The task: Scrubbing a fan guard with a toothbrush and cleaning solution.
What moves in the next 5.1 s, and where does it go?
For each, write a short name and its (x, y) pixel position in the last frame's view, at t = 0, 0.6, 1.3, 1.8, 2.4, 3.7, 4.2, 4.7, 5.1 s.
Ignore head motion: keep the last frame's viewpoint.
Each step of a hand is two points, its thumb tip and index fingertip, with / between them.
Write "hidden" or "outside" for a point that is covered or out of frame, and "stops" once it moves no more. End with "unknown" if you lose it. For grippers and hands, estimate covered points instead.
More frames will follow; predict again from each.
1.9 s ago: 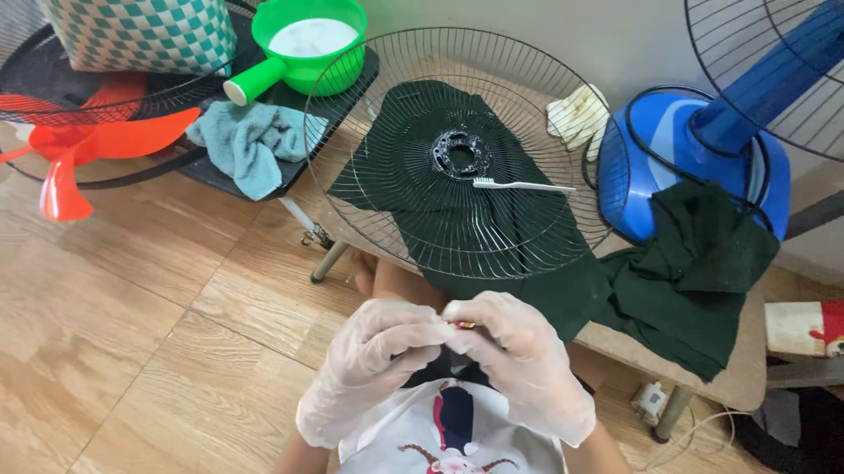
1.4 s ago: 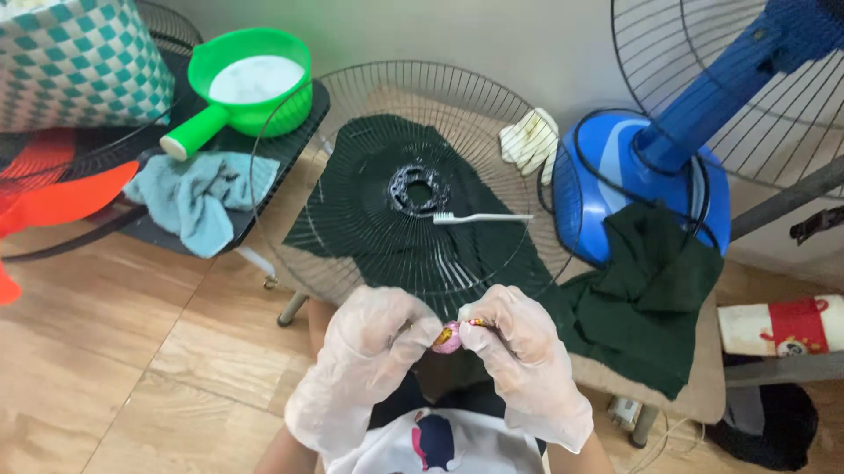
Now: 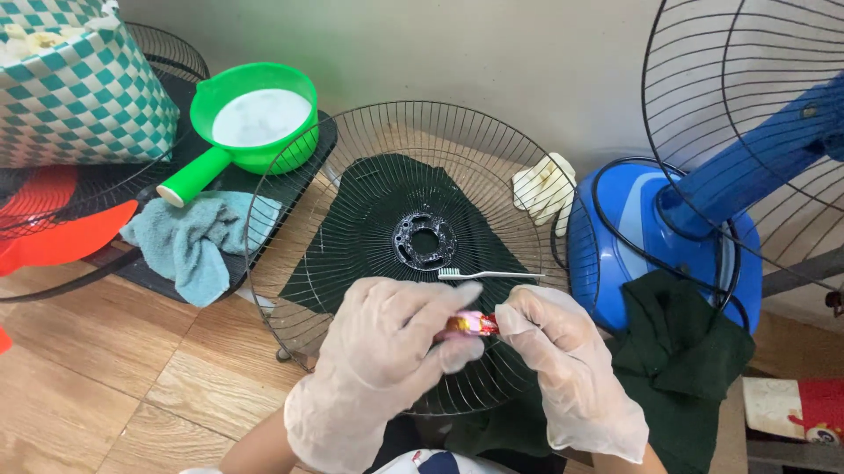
candy in pink and red foil wrapper: (472, 323) (456, 285) (459, 237) (468, 238) (485, 257) (519, 239) (520, 234) (511, 247) (492, 251)
left hand: (476, 351)/(468, 293) (428, 291)/(442, 272) (455, 233)/(466, 212) (451, 234)/(453, 227) (444, 242)/(451, 237) (513, 269)/(520, 218) (493, 243)/(498, 233) (473, 257)/(487, 238) (482, 241)/(485, 251)
right hand: (504, 313)/(516, 341) (472, 290)/(488, 301) (486, 228)/(480, 216) (459, 257)/(468, 227) (497, 224)/(490, 237) (535, 231)/(534, 234) (522, 236)/(520, 240) (486, 267)/(495, 240) (492, 266)/(493, 235)

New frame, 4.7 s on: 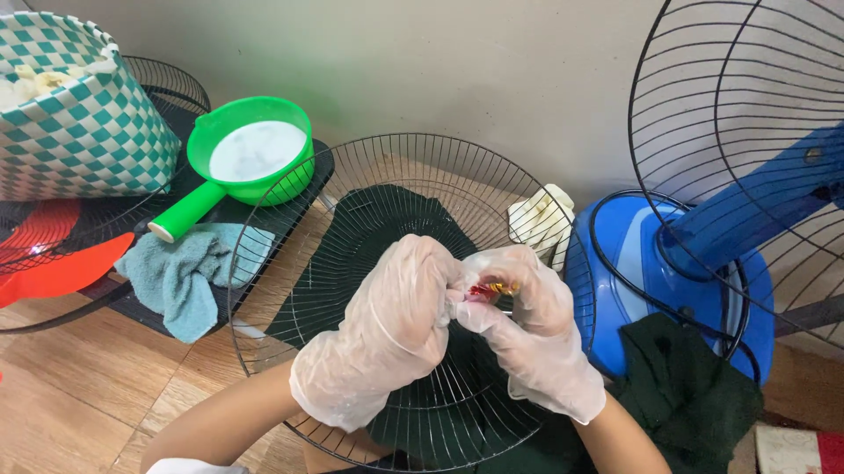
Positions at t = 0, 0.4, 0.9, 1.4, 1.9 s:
candy in pink and red foil wrapper: (484, 292) (466, 293) (484, 272) (465, 287) (470, 264)
left hand: (445, 300)/(457, 283) (454, 284)/(459, 293) (453, 282)/(452, 274) (415, 267)/(440, 276) (470, 319)/(465, 276)
right hand: (457, 312)/(466, 284) (466, 310)/(469, 275) (456, 293)/(463, 273) (475, 305)/(460, 274) (486, 293)/(465, 265)

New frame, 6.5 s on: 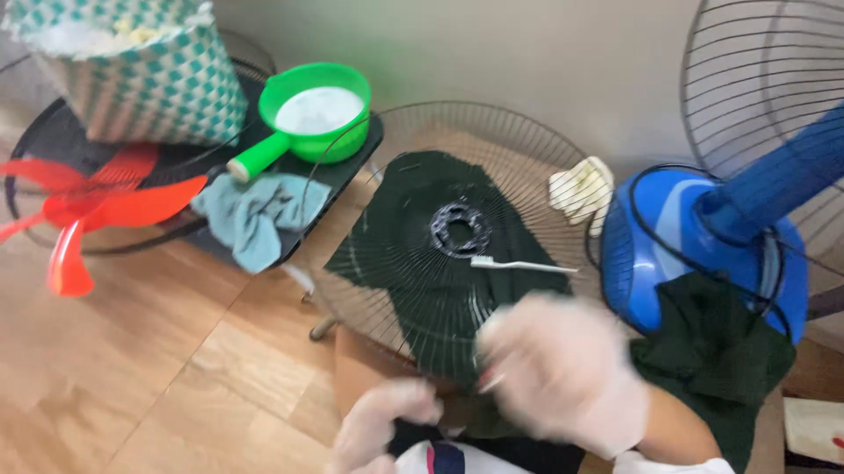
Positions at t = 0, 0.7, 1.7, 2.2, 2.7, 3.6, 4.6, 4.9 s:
white toothbrush: (522, 266) (522, 266) (522, 266) (522, 266) (522, 266) (508, 176) (515, 183) (506, 178)
right hand: (515, 347)/(501, 339) outside/(389, 457) (453, 469)/(454, 427) unknown

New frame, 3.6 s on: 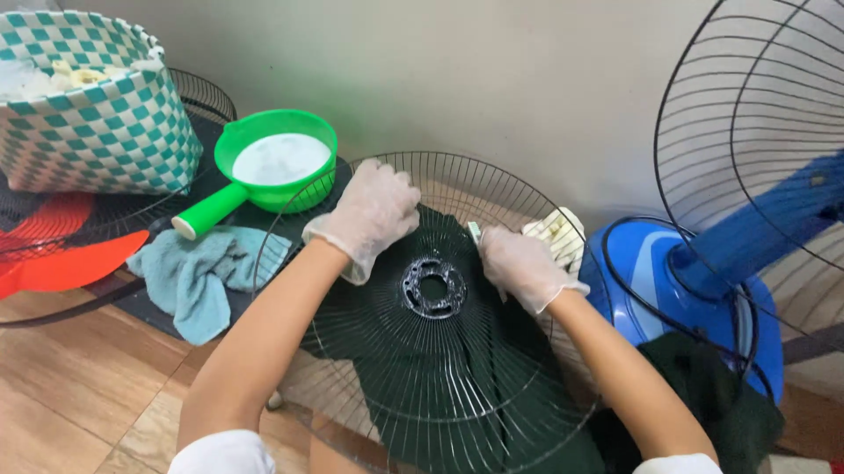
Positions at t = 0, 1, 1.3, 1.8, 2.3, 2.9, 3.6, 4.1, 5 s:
white toothbrush: (483, 244) (490, 249) (480, 246) (473, 247) (463, 252) (460, 244) (449, 221) (449, 226) (457, 236)
left hand: (411, 222)/(396, 213) (404, 243)/(396, 227) (401, 248)/(397, 229) (402, 251)/(400, 233) (393, 242)/(390, 223) (388, 231)/(390, 206) (388, 224)/(381, 206) (342, 175)/(331, 157) (284, 247)/(291, 230)
right hand: (484, 250)/(490, 251) (496, 253)/(510, 257) (481, 253)/(500, 261) (477, 256)/(495, 260) (464, 257)/(485, 263) (462, 248)/(482, 256) (452, 226)/(467, 232) (446, 229)/(465, 240) (453, 236)/(476, 244)

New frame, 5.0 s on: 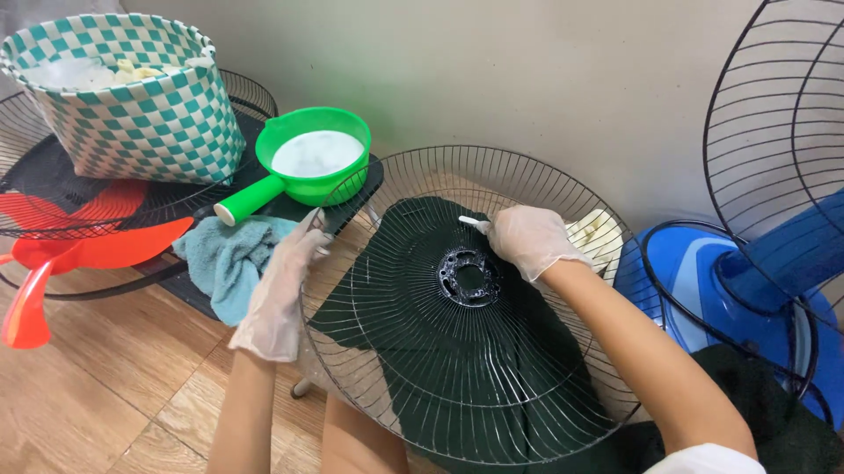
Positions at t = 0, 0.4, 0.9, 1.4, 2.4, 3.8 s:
white toothbrush: (485, 228) (482, 221) (485, 213) (481, 212) (550, 225) (501, 261)
left hand: (315, 231)/(321, 215) (327, 175)/(310, 156) (352, 150)/(351, 136) (367, 165)/(367, 129) (355, 188)/(358, 140) (353, 178)/(352, 138)
right hand: (481, 227)/(504, 237) (483, 224)/(508, 238) (482, 210)/(508, 224) (486, 209)/(507, 225) (555, 225)/(561, 239) (511, 251)/(531, 261)

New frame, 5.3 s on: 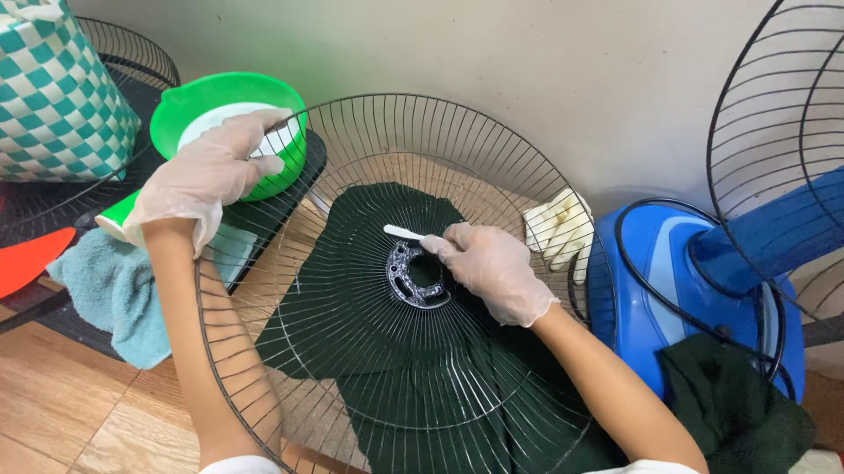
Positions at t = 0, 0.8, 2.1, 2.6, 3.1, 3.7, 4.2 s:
white toothbrush: (421, 238) (425, 258) (451, 231) (448, 248) (467, 241) (474, 264) (472, 259)
left hand: (278, 170)/(285, 120) (278, 166)/(282, 112) (271, 164)/(253, 61) (271, 169)/(272, 68) (272, 166)/(269, 79) stops
right hand: (429, 240)/(446, 250) (432, 257)/(453, 267) (450, 241)/(478, 265) (455, 246)/(493, 272) (473, 237)/(501, 258) (479, 254)/(505, 267) (477, 253)/(510, 266)

